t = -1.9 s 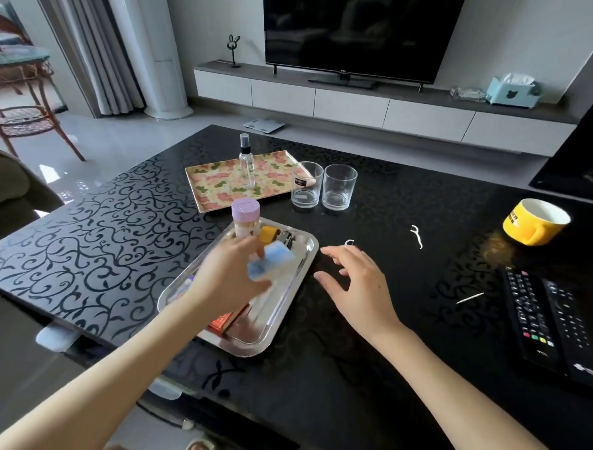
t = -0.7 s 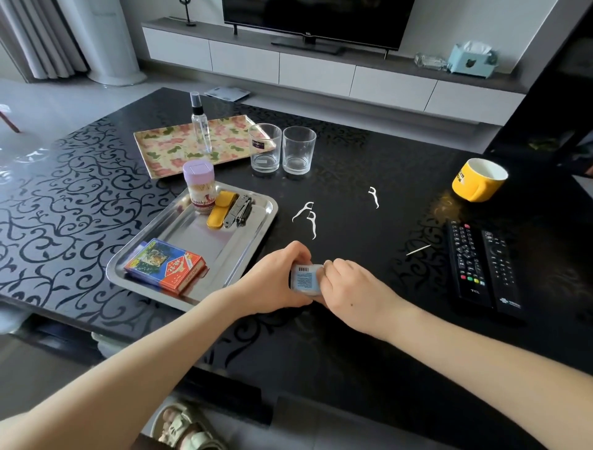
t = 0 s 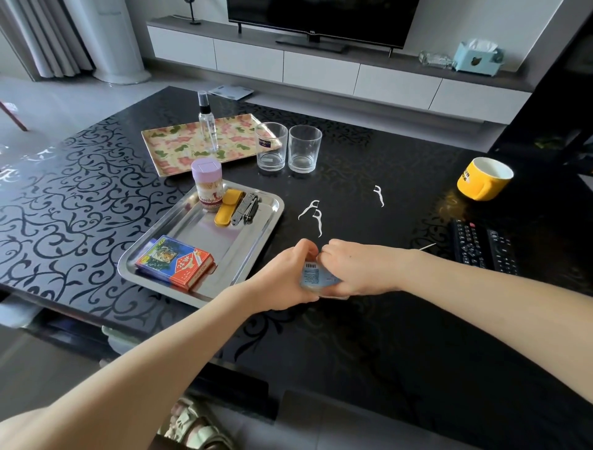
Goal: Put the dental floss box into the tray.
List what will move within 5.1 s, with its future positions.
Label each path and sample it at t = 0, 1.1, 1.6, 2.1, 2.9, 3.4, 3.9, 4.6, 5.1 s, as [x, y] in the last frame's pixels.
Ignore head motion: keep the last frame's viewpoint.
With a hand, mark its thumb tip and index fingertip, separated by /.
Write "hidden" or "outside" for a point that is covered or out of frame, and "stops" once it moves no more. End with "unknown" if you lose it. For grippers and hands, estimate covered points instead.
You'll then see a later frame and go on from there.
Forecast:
clear floss box with blue label: [321, 276] [323, 280] [326, 290] [323, 282] [319, 284] [319, 293] [325, 297] [322, 290] [322, 290]
left hand: [321, 294]/[317, 252] [319, 298]/[313, 256] [317, 307]/[322, 259] [306, 300]/[335, 268] [313, 285]/[313, 249] [314, 303]/[307, 244] [322, 291]/[318, 261] [289, 268]/[301, 250] [279, 261]/[288, 250]
right hand: [315, 289]/[325, 271] [323, 293]/[317, 278] [342, 236]/[334, 236] [340, 219]/[339, 218] [325, 222]/[332, 229] [323, 281]/[332, 288] [376, 200]/[387, 207] [338, 268]/[344, 276] [362, 276]/[354, 275]

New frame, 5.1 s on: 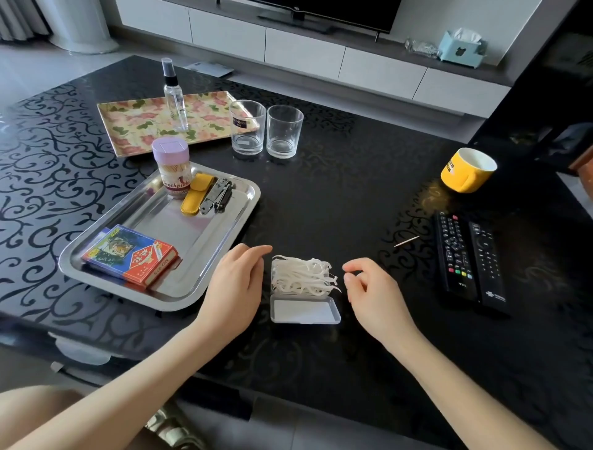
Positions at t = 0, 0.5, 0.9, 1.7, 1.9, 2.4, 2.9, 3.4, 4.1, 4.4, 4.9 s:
clear floss box with blue label: [303, 289] [308, 293] [307, 295] [307, 295] [306, 296] [303, 294] [307, 294] [305, 295] [304, 284] [305, 281] [301, 277]
left hand: [258, 256]/[268, 244] [275, 256]/[285, 250] [283, 253]/[292, 254] [286, 259]/[294, 255] [272, 252]/[282, 234] [275, 266]/[284, 242] [274, 253]/[283, 249] [275, 253]/[283, 248] [258, 267]/[284, 253] [261, 258]/[286, 255] [281, 248]/[285, 250]
right hand: [348, 273]/[340, 273] [348, 269]/[340, 276] [339, 265]/[332, 270] [325, 290]/[335, 279] [324, 288]/[335, 283] [322, 288]/[331, 303] [316, 296]/[341, 311] [313, 293]/[340, 304] [327, 309]/[324, 297] [330, 265]/[320, 261] [325, 259]/[321, 250]

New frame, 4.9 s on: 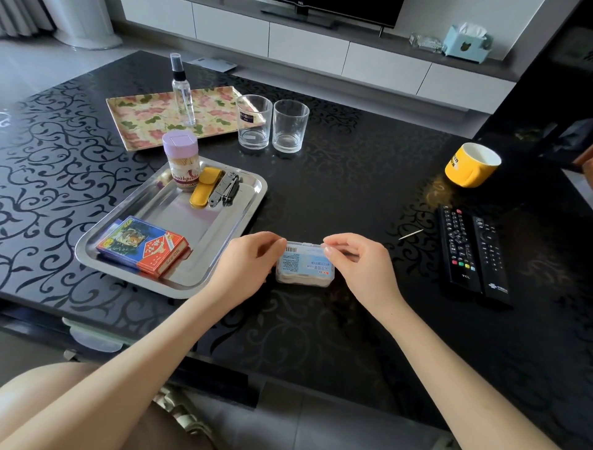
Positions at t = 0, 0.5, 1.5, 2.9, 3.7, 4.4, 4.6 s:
clear floss box with blue label: [305, 264] [305, 264] [312, 282] [178, 208] [157, 192] [147, 206] [151, 213]
left hand: [285, 236]/[289, 239] [280, 240]/[284, 243] [308, 281]/[304, 252] [178, 176]/[189, 204] [151, 161]/[161, 189] [179, 245]/[135, 215] [165, 243]/[121, 214]
right hand: [328, 247]/[324, 239] [326, 255]/[319, 249] [323, 264]/[318, 252] [208, 212]/[202, 213] [187, 182]/[183, 196] [170, 198]/[179, 209] [179, 192]/[177, 206]

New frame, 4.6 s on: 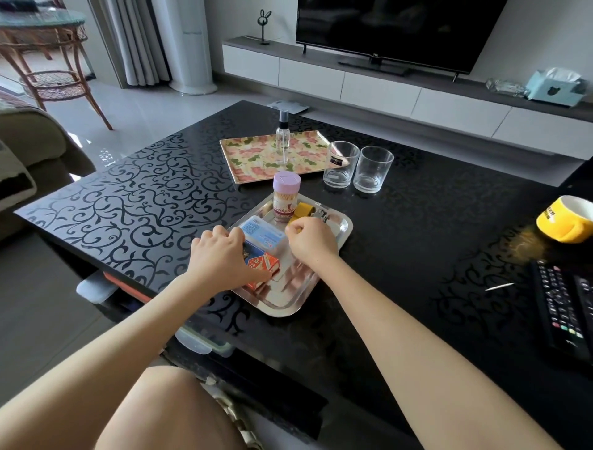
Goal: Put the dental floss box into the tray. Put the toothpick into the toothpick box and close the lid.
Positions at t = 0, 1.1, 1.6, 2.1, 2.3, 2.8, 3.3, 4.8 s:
wooden toothpick: [499, 287] [454, 285] hidden hidden hidden hidden hidden hidden
clear toothpick jar: [284, 201] [284, 201] [305, 212] [331, 220] [360, 249] [396, 289] [408, 329] [407, 329]
round purple lid: [286, 182] [286, 182] [309, 190] [340, 193] [364, 213] [401, 256] [440, 331] [432, 282]
left hand: [276, 268]/[241, 237] [327, 248]/[315, 250] [319, 209]/[301, 182] [348, 219]/[345, 199] [375, 243]/[372, 224] [415, 286]/[420, 263] [425, 349]/[426, 325] [420, 345]/[413, 299]
right hand: [289, 224]/[285, 236] [462, 288]/[458, 287] [358, 200]/[356, 196] [336, 199]/[342, 195] [366, 213]/[371, 215] [417, 270]/[413, 256] [413, 336]/[450, 312] [420, 281]/[439, 284]

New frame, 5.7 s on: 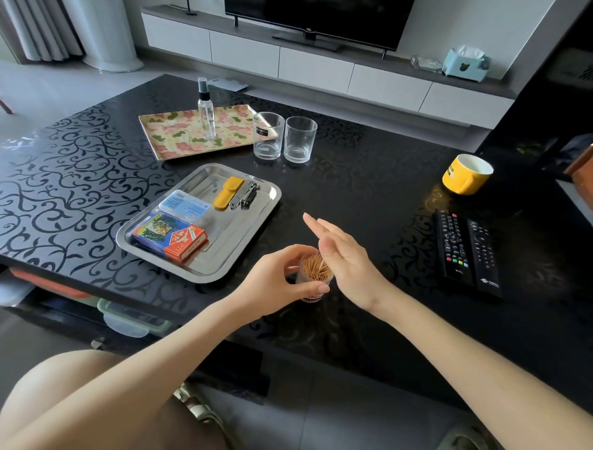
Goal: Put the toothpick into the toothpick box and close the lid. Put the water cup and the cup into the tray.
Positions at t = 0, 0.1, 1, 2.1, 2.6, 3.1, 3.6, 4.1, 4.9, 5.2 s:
clear toothpick jar: [314, 276] [312, 277] [309, 268] [250, 186] [230, 173] [359, 164] stops
round purple lid: hidden hidden [335, 248] [269, 169] [230, 150] [366, 148] stops
stainless steel tray: [201, 221] [201, 221] [201, 221] [201, 221] [201, 221] [193, 213] [302, 218] [365, 208] [379, 209] [379, 209]
floral rectangular tray: [203, 131] [203, 131] [203, 131] [203, 131] [203, 131] [203, 131] [203, 131] [203, 131] [221, 117] [212, 133]
left hand: [330, 287]/[324, 252] [330, 287]/[323, 251] [324, 290]/[322, 251] [261, 196]/[260, 156] [125, 203]/[126, 208] [149, 217]/[150, 219] [256, 219]/[254, 225] [324, 204]/[322, 204] [194, 148]/[200, 147] [219, 169]/[221, 174]
right hand: [319, 234]/[302, 212] [316, 240]/[302, 217] [328, 251]/[326, 235] [242, 179]/[260, 167] [209, 155]/[222, 137] [240, 209]/[265, 195] [344, 220]/[349, 213] [393, 210]/[405, 203] [288, 137]/[294, 111] [277, 141]/[281, 115]

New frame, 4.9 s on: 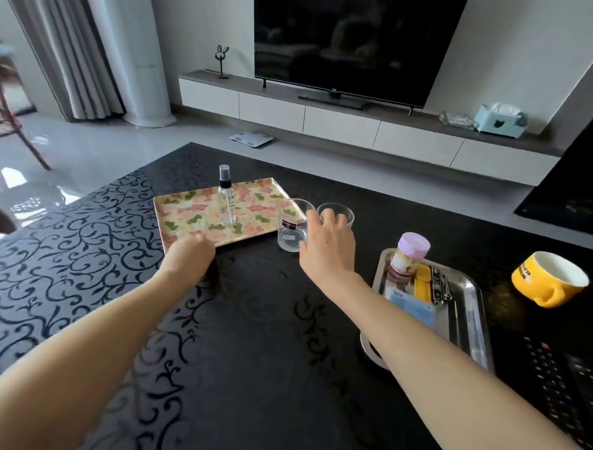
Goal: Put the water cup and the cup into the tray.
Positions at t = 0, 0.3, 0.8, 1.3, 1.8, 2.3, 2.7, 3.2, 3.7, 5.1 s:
clear toothpick jar: [404, 263] [404, 263] [404, 263] [404, 263] [404, 263] [404, 263] [404, 263] [404, 263] [404, 263] [382, 261]
round purple lid: [414, 244] [414, 244] [414, 244] [414, 244] [414, 244] [414, 244] [414, 244] [414, 244] [414, 244] [386, 239]
floral rectangular tray: [227, 214] [217, 233] [206, 237] [206, 237] [206, 237] [206, 237] [204, 233] [196, 242] [207, 300] [221, 298]
small clear spray bottle: [227, 196] [227, 196] [241, 265] [207, 231] [189, 219] [172, 209] [171, 215] stops
clear glass with dark label: [295, 225] [295, 225] [267, 248] [280, 247] [251, 223] [220, 221] stops
plain clear glass: [335, 219] [335, 219] [335, 219] [335, 219] [335, 219] [335, 219] [318, 227] [302, 236] [293, 245] [271, 234]
left hand: [195, 248]/[203, 244] [223, 272]/[226, 275] [237, 269]/[250, 235] [216, 208]/[210, 233] [207, 219]/[189, 222] [186, 228]/[173, 212] [214, 263]/[206, 266] [212, 289]/[203, 289] [256, 297]/[233, 315] [222, 265]/[186, 290]
right hand: [304, 238]/[311, 209] [291, 239]/[295, 209] [263, 248]/[268, 240] [258, 258]/[302, 233] [248, 227]/[237, 210] [243, 219]/[222, 196] [294, 236]/[338, 208] [288, 250]/[313, 230] [295, 262]/[295, 227] [378, 252]/[389, 227]

